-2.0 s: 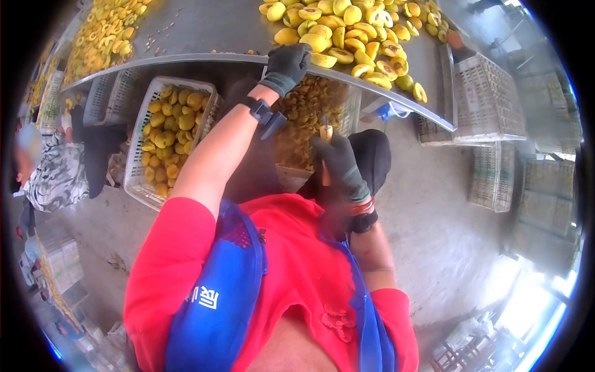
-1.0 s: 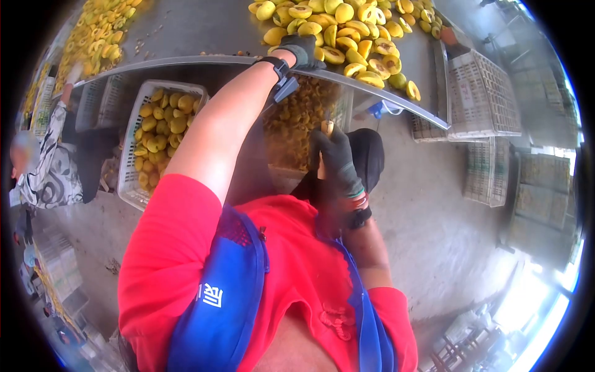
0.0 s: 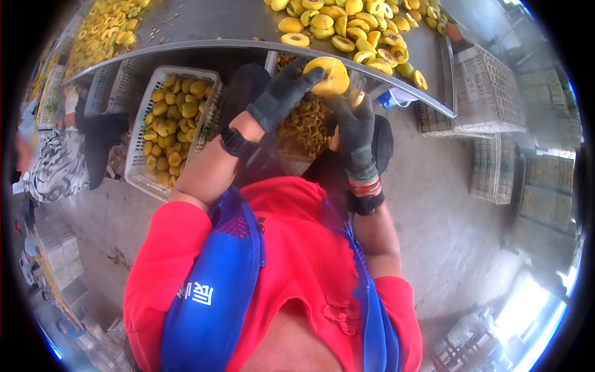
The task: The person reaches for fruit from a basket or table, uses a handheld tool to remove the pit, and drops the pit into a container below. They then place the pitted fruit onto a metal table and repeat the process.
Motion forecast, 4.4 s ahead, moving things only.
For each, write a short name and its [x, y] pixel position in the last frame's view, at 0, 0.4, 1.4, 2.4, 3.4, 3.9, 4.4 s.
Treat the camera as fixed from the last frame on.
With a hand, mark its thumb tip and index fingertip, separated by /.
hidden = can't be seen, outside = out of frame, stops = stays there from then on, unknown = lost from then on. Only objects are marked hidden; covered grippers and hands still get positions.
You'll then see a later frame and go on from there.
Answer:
wooden-handled pitting tool: [355, 99] [357, 97] [327, 111] [321, 114] [318, 130] [319, 138] [311, 128]
yellow peach half: [326, 76] [326, 90] [322, 86] [318, 89] [320, 107] [320, 117] [311, 90]
left hand: [328, 75]/[324, 64] [324, 100]/[324, 65] [319, 98]/[319, 71] [316, 94]/[319, 70] [317, 114]/[331, 96] [318, 124]/[335, 108] [301, 80]/[316, 81]
right hand: [339, 99]/[338, 97] [340, 97]/[352, 92] [311, 113]/[311, 108] [307, 126]/[306, 123] [309, 144]/[311, 147] [315, 153]/[322, 158] [302, 136]/[302, 135]

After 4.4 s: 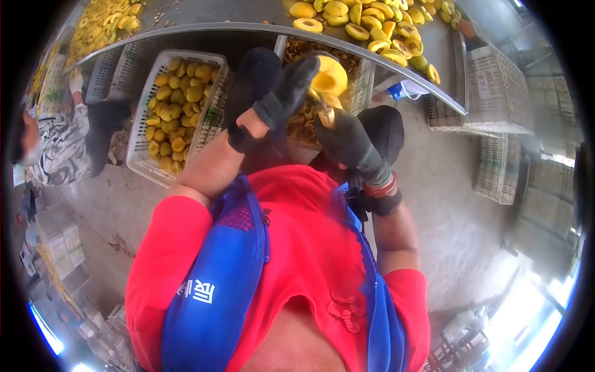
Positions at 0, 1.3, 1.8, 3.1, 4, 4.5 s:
wooden-handled pitting tool: [326, 116] [313, 72] [328, 74] [303, 65] [329, 82] [324, 89]
yellow peach half: [327, 77] [277, 66] [273, 67] [231, 50] [208, 68] [209, 72]
left hand: [318, 66]/[333, 68] [289, 85]/[277, 52] [294, 84]/[264, 40] [231, 52]/[228, 41] [213, 66]/[205, 66] [209, 80]/[207, 63]
right hand: [316, 125]/[317, 124] [291, 82]/[298, 70] [311, 82]/[318, 63] [281, 74]/[294, 58] [318, 84]/[323, 80] [316, 91]/[322, 84]

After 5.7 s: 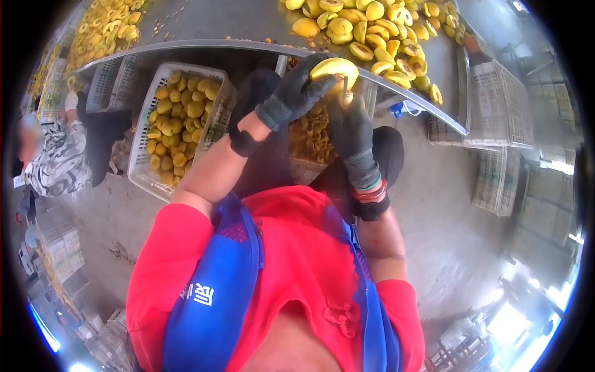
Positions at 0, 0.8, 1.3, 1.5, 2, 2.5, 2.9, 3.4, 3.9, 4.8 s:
wooden-handled pitting tool: [346, 98] [342, 114] [325, 133] [328, 125] [313, 121] [307, 118] [315, 120] [333, 125] [333, 129] [342, 111]
yellow peach half: [335, 71] [337, 89] [325, 99] [268, 74] hidden hidden hidden hidden hidden hidden
left hand: [338, 82]/[334, 62] [336, 102]/[332, 81] [324, 91]/[326, 76] [257, 63]/[269, 54] [193, 90]/[183, 87] [214, 78]/[206, 73] [284, 32]/[274, 24] [305, 26]/[298, 20] [319, 30]/[308, 21] [309, 34]/[317, 21]
right hand: [333, 105]/[344, 100] [328, 121]/[328, 122] [321, 142]/[316, 151] [318, 135]/[315, 142] [305, 127]/[308, 132] [301, 124]/[303, 124] [309, 124]/[311, 128] [326, 134]/[327, 132] [325, 134]/[330, 133] [332, 118]/[332, 116]

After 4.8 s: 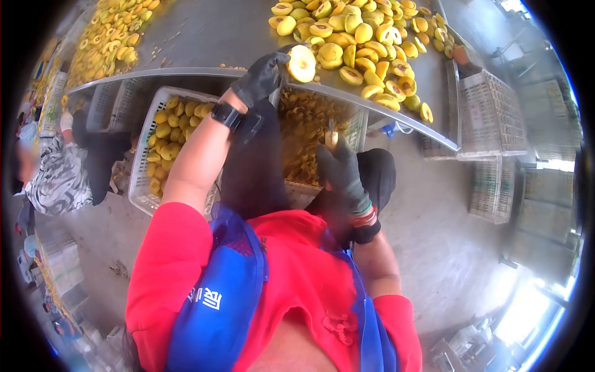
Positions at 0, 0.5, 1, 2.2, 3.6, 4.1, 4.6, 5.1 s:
wooden-handled pitting tool: [331, 139] [331, 141] [319, 166] [321, 159] [357, 130] [346, 147] [326, 154] [324, 160]
orange-yellow peach half: [300, 63] [321, 125] [316, 143] hidden hidden hidden hidden hidden
yellow peach half: [314, 44] [314, 44] [314, 44] [314, 44] [321, 118] [307, 126] [315, 134] [319, 147]
left hand: [297, 67]/[306, 51] [326, 126]/[331, 105] [323, 149]/[330, 130] [186, 104]/[176, 99] [329, 126]/[323, 94] [320, 133]/[308, 105] [317, 137]/[316, 116] [324, 158]/[323, 128]
right hand: [322, 147]/[322, 144] [318, 148]/[322, 143] [312, 174]/[310, 181] [310, 167]/[312, 168] [338, 132]/[347, 126] [330, 149]/[336, 143] [309, 163]/[310, 154] [308, 176]/[307, 167]

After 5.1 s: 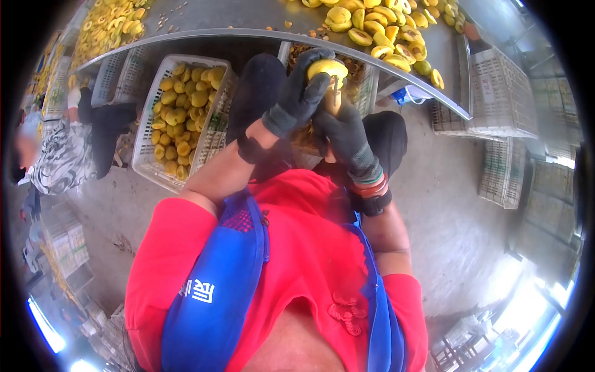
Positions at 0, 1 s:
wooden-handled pitting tool: [333, 100] [321, 125]
yellow peach half: [327, 72] [311, 101]
left hand: [333, 85]/[331, 56] [312, 99]/[330, 95]
right hand: [316, 115]/[315, 107] [321, 140]/[319, 140]

